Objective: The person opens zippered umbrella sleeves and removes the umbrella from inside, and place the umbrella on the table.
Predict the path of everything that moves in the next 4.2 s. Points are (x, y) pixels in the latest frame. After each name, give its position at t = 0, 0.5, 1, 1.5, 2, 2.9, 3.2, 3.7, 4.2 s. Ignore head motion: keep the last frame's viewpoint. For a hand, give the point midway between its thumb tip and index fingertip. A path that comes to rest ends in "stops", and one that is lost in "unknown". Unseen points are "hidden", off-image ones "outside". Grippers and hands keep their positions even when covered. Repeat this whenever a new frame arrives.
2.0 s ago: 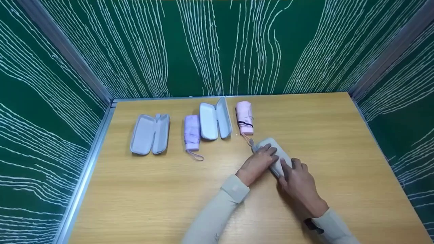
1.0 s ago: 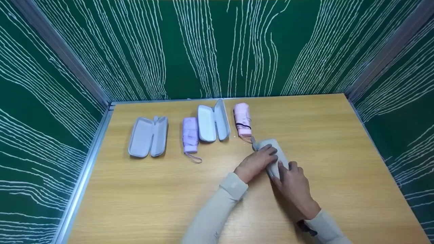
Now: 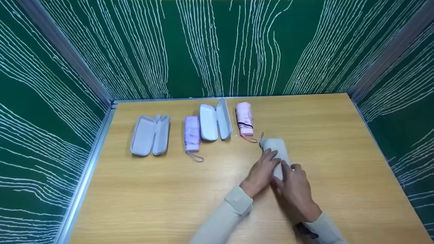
gray zippered umbrella case: (277, 159) (278, 159) (278, 159) (277, 158) (276, 157) (273, 159) (271, 160) stops
left hand: (284, 163) (290, 166) (294, 166) (293, 165) (286, 160) (279, 161) (273, 160) (268, 162) (268, 163)
right hand: (287, 167) (295, 169) (297, 170) (297, 171) (296, 169) (298, 169) (298, 168) (283, 162) (279, 162)

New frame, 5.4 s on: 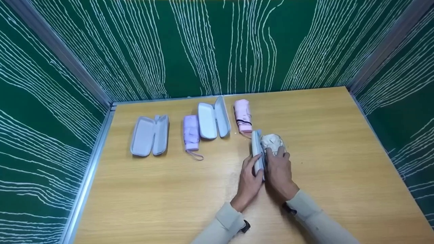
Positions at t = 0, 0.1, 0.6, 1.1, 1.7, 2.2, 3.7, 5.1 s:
gray zippered umbrella case: (268, 156) (268, 156) (268, 156) (269, 155) (273, 155) (275, 153) (282, 142) (276, 129)
cream folded umbrella: (275, 155) (275, 154) (275, 154) (276, 153) (285, 147) (294, 140) (317, 128) (311, 125)
left hand: (270, 159) (270, 160) (271, 159) (272, 159) (276, 157) (276, 154) (275, 144) (272, 132)
right hand: (279, 153) (280, 152) (280, 150) (280, 150) (290, 145) (299, 139) (323, 126) (317, 124)

